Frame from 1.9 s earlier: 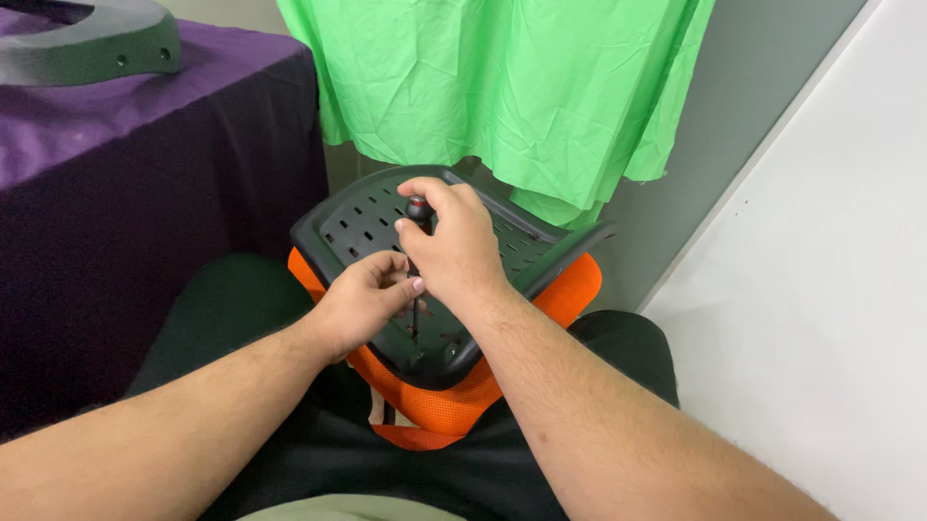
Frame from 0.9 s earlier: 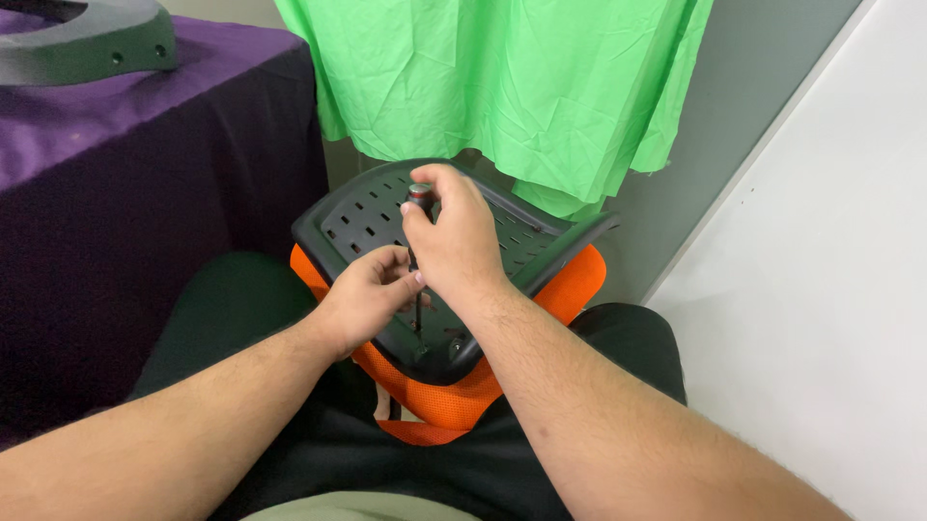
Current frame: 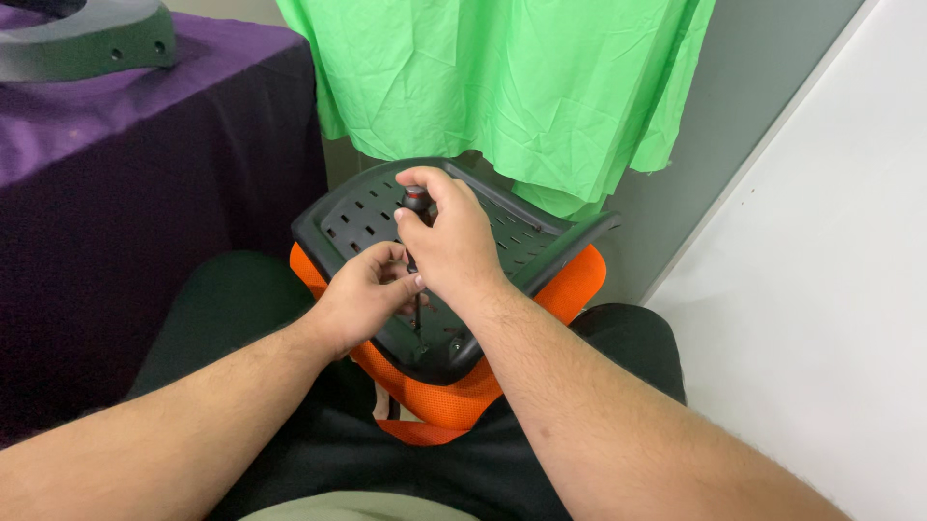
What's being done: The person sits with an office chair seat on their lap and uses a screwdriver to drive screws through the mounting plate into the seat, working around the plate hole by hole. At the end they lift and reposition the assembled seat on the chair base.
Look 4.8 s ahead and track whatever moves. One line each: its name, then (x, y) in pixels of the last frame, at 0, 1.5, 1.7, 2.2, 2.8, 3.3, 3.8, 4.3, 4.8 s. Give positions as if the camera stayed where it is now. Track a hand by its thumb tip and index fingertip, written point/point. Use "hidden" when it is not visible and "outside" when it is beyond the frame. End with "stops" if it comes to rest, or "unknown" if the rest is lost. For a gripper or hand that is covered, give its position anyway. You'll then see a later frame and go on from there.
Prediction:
left hand: (421, 277)/(425, 265) (427, 335)/(413, 330) (428, 335)/(404, 336) (419, 342)/(417, 338) stops
right hand: (402, 211)/(404, 177) (420, 234)/(427, 174) (420, 236)/(426, 179) (418, 238)/(430, 178) (419, 239)/(433, 180) (418, 239)/(432, 181) (422, 239)/(436, 186) (417, 239)/(409, 185) (397, 227)/(400, 184)

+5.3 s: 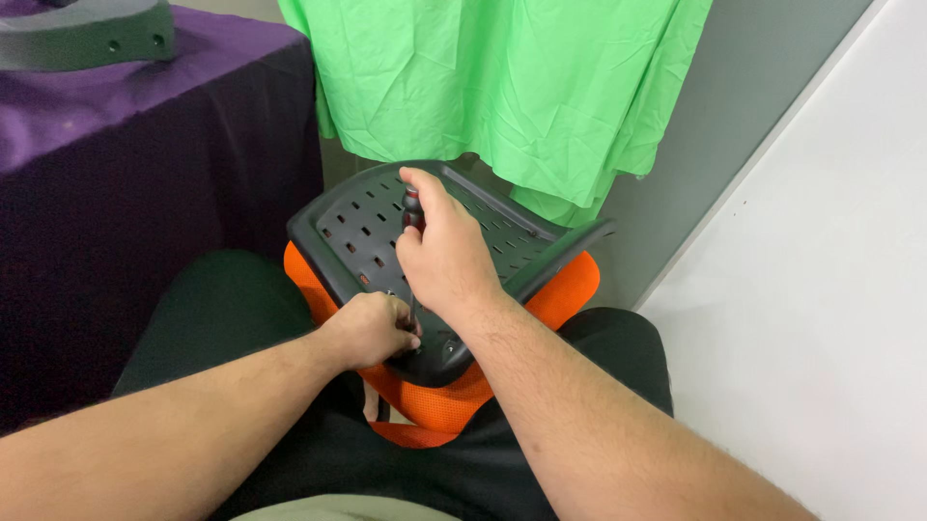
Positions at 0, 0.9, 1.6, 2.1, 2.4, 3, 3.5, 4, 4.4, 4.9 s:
red and black screwdriver: (413, 246) (409, 249) (414, 242) (483, 256) (492, 262) (486, 262) (449, 258) (553, 237) (561, 241) (546, 242)
black perforated plastic chair shell: (432, 260) (432, 260) (432, 260) (431, 258) (431, 255) (436, 254) (448, 234) (461, 224) (456, 226) (471, 215)
swivel chair with orange seat: (440, 326) (440, 326) (440, 326) (440, 326) (439, 321) (444, 320) (460, 302) (469, 300) (460, 305) (473, 290)
left hand: (413, 345)/(409, 341) (418, 340)/(423, 334) (419, 335)/(409, 337) (437, 314)/(450, 315) (500, 331)/(486, 305) (493, 322)/(478, 317) (440, 306)/(435, 297) (490, 287)/(478, 262) (503, 292)/(491, 264) (481, 281)/(474, 257)
right hand: (410, 227)/(405, 168) (396, 227)/(394, 191) (404, 231)/(425, 166) (474, 260)/(487, 225) (485, 267)/(502, 236) (474, 270)/(489, 249) (444, 264)/(453, 234) (549, 244)/(561, 217) (560, 250)/(570, 223) (546, 247)/(557, 222)

